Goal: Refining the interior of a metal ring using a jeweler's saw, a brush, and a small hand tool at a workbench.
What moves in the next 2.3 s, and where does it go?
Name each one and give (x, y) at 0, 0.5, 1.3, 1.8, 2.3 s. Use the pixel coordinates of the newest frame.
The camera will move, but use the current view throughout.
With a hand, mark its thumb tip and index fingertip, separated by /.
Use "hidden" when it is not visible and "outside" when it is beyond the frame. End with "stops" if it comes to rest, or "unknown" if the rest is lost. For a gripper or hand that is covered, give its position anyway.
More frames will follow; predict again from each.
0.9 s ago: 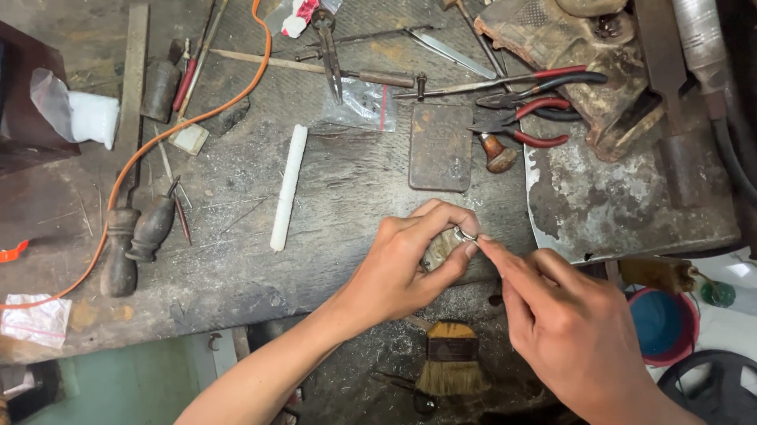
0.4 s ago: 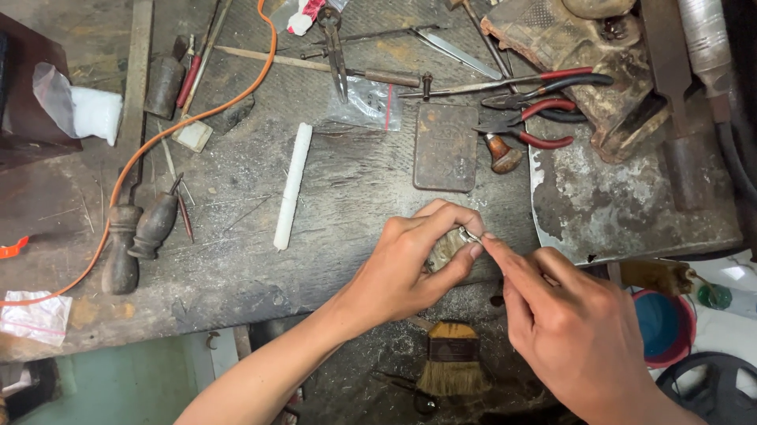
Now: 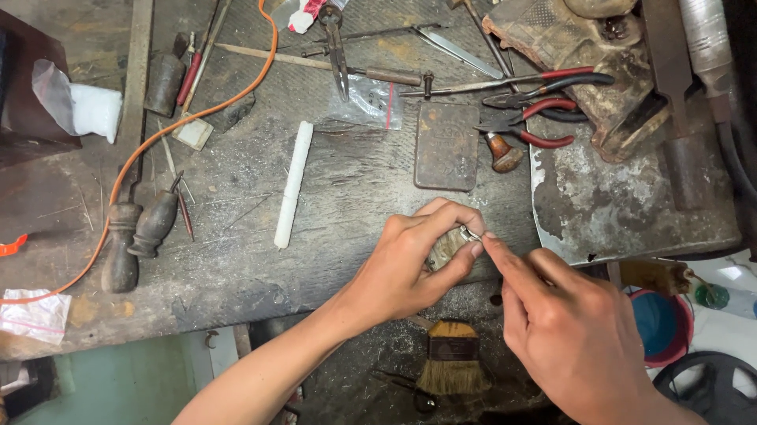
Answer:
right hand: (513, 281)/(486, 239) (508, 288)/(486, 233) (516, 277)/(486, 238) (531, 210)/(502, 190) (496, 196)/(472, 176)

